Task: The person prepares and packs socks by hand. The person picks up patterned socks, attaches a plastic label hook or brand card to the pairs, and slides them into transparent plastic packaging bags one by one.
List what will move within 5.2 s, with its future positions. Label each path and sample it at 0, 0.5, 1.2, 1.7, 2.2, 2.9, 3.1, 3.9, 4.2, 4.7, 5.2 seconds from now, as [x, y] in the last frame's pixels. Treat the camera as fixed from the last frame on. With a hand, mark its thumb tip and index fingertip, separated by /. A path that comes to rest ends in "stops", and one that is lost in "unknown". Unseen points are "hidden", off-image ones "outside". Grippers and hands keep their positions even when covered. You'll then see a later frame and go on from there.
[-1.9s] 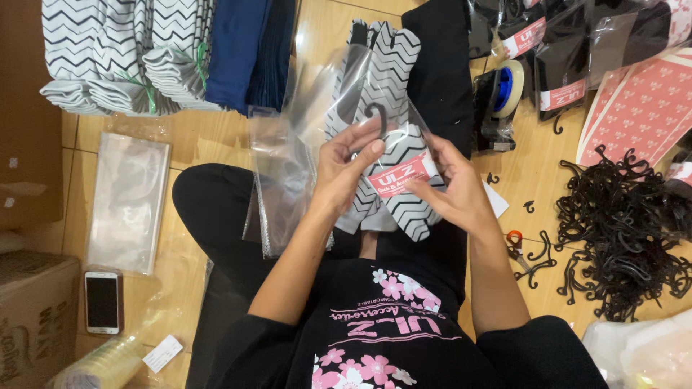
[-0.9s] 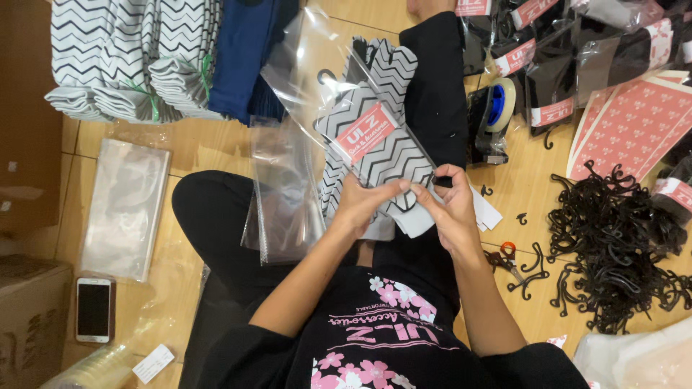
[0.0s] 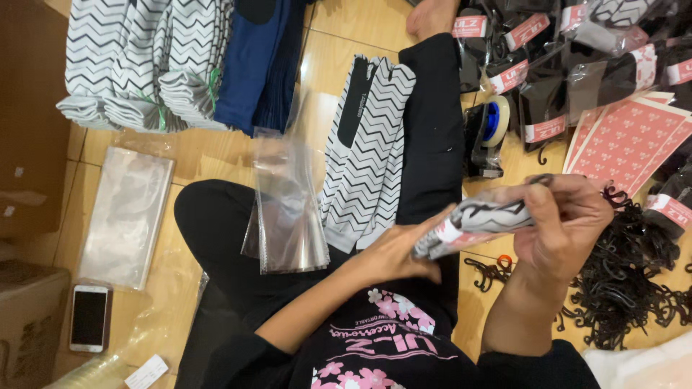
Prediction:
grey zigzag socks with pink label and hook: [476, 221] [424, 235] [457, 158] [494, 174] [442, 165] [453, 186] [453, 184] [514, 87] [538, 50] hidden hidden
clear plastic bag: [481, 219] [424, 233] [475, 155] [496, 174] [442, 167] [452, 188] [452, 186] [514, 89] [538, 52] hidden hidden
grey zigzag sock pair: [360, 151] [360, 151] [360, 151] [360, 151] [360, 151] [360, 151] [360, 151] [367, 131] [362, 133] [451, 121] [479, 171]
left hand: [433, 276]/[445, 202] [424, 231]/[425, 216] [350, 176]/[352, 180] [476, 177]/[480, 168] [415, 188]/[404, 199] [433, 207]/[419, 212] [432, 197]/[419, 206] [340, 217]/[326, 208] [330, 233]/[325, 234] [401, 215]/[393, 189] [446, 205]/[453, 190]
right hand: [530, 191]/[540, 180] [428, 229]/[435, 217] [503, 173]/[522, 159] [518, 197]/[535, 185] [485, 166]/[492, 169] [449, 211]/[464, 206] [454, 213]/[469, 187] [404, 67]/[407, 65] [387, 73]/[383, 63] unknown

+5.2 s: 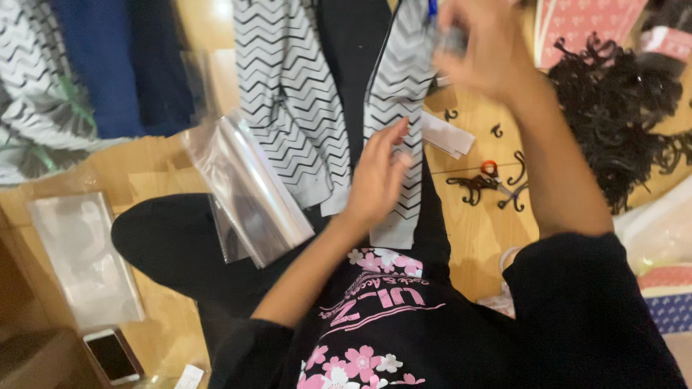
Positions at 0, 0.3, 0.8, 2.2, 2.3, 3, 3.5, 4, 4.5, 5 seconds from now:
grey zigzag sock pair: [398, 113] [394, 177] [401, 178] [370, 162] [385, 167] [397, 181] [408, 181] [411, 182] [417, 175] [415, 181]
black plastic hook: hidden hidden [490, 113] [379, 118] [367, 119] [370, 113] [391, 109] stops
pink and white brand card: hidden [443, 131] [443, 131] [443, 131] [443, 131] [439, 123] [445, 132] [407, 157] [415, 146] [411, 151]
left hand: [396, 145]/[401, 124] [382, 163]/[389, 148] [395, 144]/[392, 158] [404, 191]/[345, 126] [385, 187]/[345, 125] [372, 143]/[360, 131] [370, 135]/[372, 114] [395, 146]/[394, 144] stops
right hand: [422, 96]/[434, 64] [432, 200]/[426, 190] [496, 128]/[492, 117] [422, 181]/[416, 115] [446, 127]/[440, 95] [466, 120]/[467, 119] [433, 141]/[433, 124] [428, 144]/[426, 138] [434, 100]/[438, 89] [445, 97]/[445, 101]

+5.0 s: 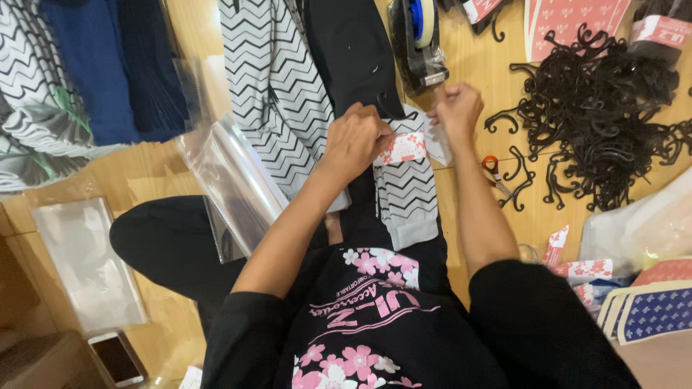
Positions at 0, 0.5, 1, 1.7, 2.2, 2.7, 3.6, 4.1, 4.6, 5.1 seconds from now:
grey zigzag sock pair: [407, 178] [407, 179] [414, 174] [386, 200] [394, 192] [381, 190] [318, 96] [442, 163] [399, 191] [434, 81]
clear plastic bag: [236, 184] [236, 184] [236, 184] [260, 124] [310, 133] [317, 123] [310, 92] [443, 161] [398, 190] [433, 85]
black plastic hook: [384, 103] [384, 103] [394, 100] [331, 145] [330, 135] [327, 143] [232, 22] [495, 86] [386, 171] [307, 149]
pink and white brand card: [402, 148] [390, 149] [392, 145] [349, 224] [349, 208] [345, 202] [257, 80] [422, 196] [401, 242] [343, 137]
left hand: [387, 139]/[383, 141] [388, 136]/[382, 135] [252, 209]/[202, 187] [272, 146]/[233, 114] [305, 161]/[282, 115] [347, 188]/[325, 117] [388, 157]/[376, 136] [413, 223]/[412, 184] [391, 190]/[382, 177] [289, 155]/[293, 150]
right hand: [438, 93]/[438, 97] [394, 153]/[418, 146] [374, 166]/[408, 122] [407, 195]/[401, 145] [407, 179]/[400, 123] [380, 175]/[373, 141] [402, 180]/[386, 141] [486, 112]/[500, 70] [390, 177]/[396, 160] [470, 98]/[497, 64]

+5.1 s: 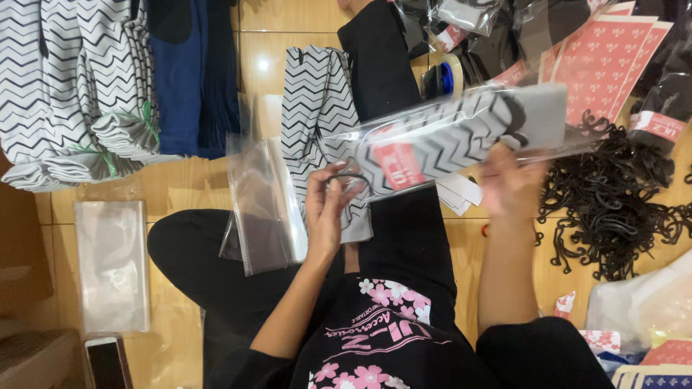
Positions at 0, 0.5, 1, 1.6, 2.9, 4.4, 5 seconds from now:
grey zigzag socks with pink label and hook: [470, 14] [470, 14] [470, 14] [470, 14] [470, 14] outside [458, 73]
clear plastic bag: [470, 16] [470, 16] [470, 16] [470, 16] [470, 16] outside [458, 75]
grey zigzag sock pair: [460, 138] [474, 149] [416, 141] [407, 135] [403, 143] [385, 147] [388, 139]
clear plastic bag: [460, 140] [474, 149] [415, 153] [407, 137] [402, 147] [384, 150] [385, 145]
black plastic hook: [346, 179] [378, 131] [410, 83] [405, 77] hidden hidden hidden
pink and white brand card: [397, 164] [405, 135] [414, 106] [406, 103] [428, 97] [403, 96] hidden
bagged grey zigzag socks: hidden hidden hidden hidden outside outside [426, 101]
pink sticker sheets: [600, 70] [600, 70] [600, 70] [600, 70] [608, 59] [571, 163] [571, 163]
left hand: [331, 181]/[333, 179] [433, 164]/[439, 146] [402, 198]/[403, 193] [386, 173]/[370, 186] [374, 168]/[356, 174] [349, 160]/[329, 166] [398, 182]/[398, 183]
right hand: [488, 155]/[512, 132] [503, 159]/[527, 135] [436, 199]/[446, 195] [432, 171]/[436, 177] [528, 94]/[566, 80] outside [470, 150]/[452, 141]

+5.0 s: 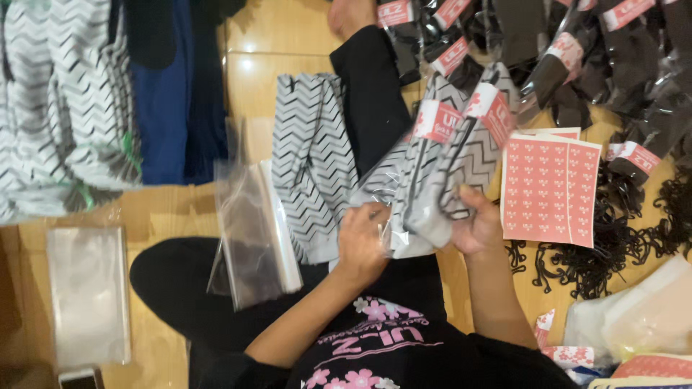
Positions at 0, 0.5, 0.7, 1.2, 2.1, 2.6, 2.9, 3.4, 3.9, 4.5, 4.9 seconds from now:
grey zigzag socks with pink label and hook: [476, 146] [589, 81] [559, 132] stops
clear plastic bag: [476, 148] [589, 84] [555, 135] stops
grey zigzag sock pair: [395, 189] [587, 81] [605, 151] stops
grey zigzag sock pair: [299, 168] [299, 168] [299, 168] [311, 174] [401, 200] [398, 242] [395, 246] [397, 245] [400, 246] [403, 257] [404, 241]
clear plastic bag: [391, 194] [587, 83] [604, 151] stops
black plastic hook: hidden hidden hidden hidden hidden [499, 206] [499, 206] [502, 208] [475, 189] [393, 225] [420, 212]
bagged grey zigzag socks: [430, 146] [580, 65] [572, 83] stops
pink sticker sheets: [549, 189] [549, 189] [549, 189] [549, 189] [549, 189] [549, 189] [558, 188] [564, 190] stops
left hand: [398, 220]/[398, 221] [350, 245]/[349, 218] [364, 254]/[347, 223] [351, 277]/[350, 251] [381, 258]/[375, 278] [395, 217]/[390, 202] [389, 224]/[394, 210] [392, 224]/[396, 211] [396, 218]/[397, 216] [399, 217]/[387, 242] [395, 244]/[362, 200]
right hand: [469, 185]/[451, 175] [650, 72]/[639, 78] [532, 65]/[564, 52] [326, 82]/[313, 85] [416, 90]/[416, 80] [411, 288]/[411, 273] [494, 216]/[502, 202] [515, 204]/[513, 200] [465, 194]/[467, 187] [433, 207]/[416, 211] [422, 218]/[436, 164]

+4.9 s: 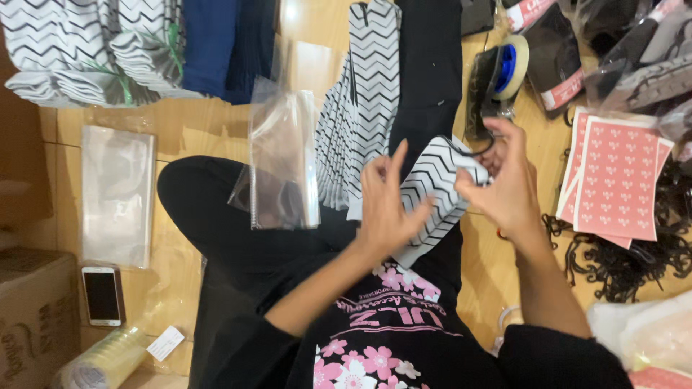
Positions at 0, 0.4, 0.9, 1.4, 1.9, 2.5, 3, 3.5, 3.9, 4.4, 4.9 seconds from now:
grey zigzag sock pair: [438, 194] [448, 225] [426, 223] [445, 224] [436, 221] [435, 221] [433, 220] [438, 222] [440, 218] [465, 192] [455, 234]
clear plastic bag: [283, 157] [283, 157] [283, 157] [283, 157] [283, 157] [283, 157] [283, 157] [283, 157] [286, 156] [272, 125] [370, 134]
black plastic hook: [479, 144] [431, 149] [435, 151] [480, 152] [466, 145] [456, 143] [451, 142] [448, 143] [452, 144] [474, 132] [442, 190]
pink and white brand card: [479, 172] [473, 169] [468, 167] [473, 168] [439, 194] [440, 188] [436, 188] [436, 184] [436, 185] [462, 181] [452, 226]
left hand: [428, 196]/[403, 142] [424, 219]/[427, 170] [416, 177]/[412, 166] [431, 172]/[443, 152] [429, 188]/[432, 181] [428, 176]/[424, 177] [427, 175]/[420, 178] [428, 180]/[421, 177] [317, 151]/[277, 131] [282, 148]/[289, 156] [363, 138]/[349, 111]
right hand: [461, 175]/[491, 117] [490, 159]/[493, 150] [489, 175]/[491, 172] [468, 178]/[466, 165] [465, 193]/[462, 181] [478, 151]/[479, 141] [490, 150]/[492, 155] [446, 188]/[468, 194] [417, 205]/[455, 174] [476, 181]/[490, 156] [465, 228]/[480, 192]

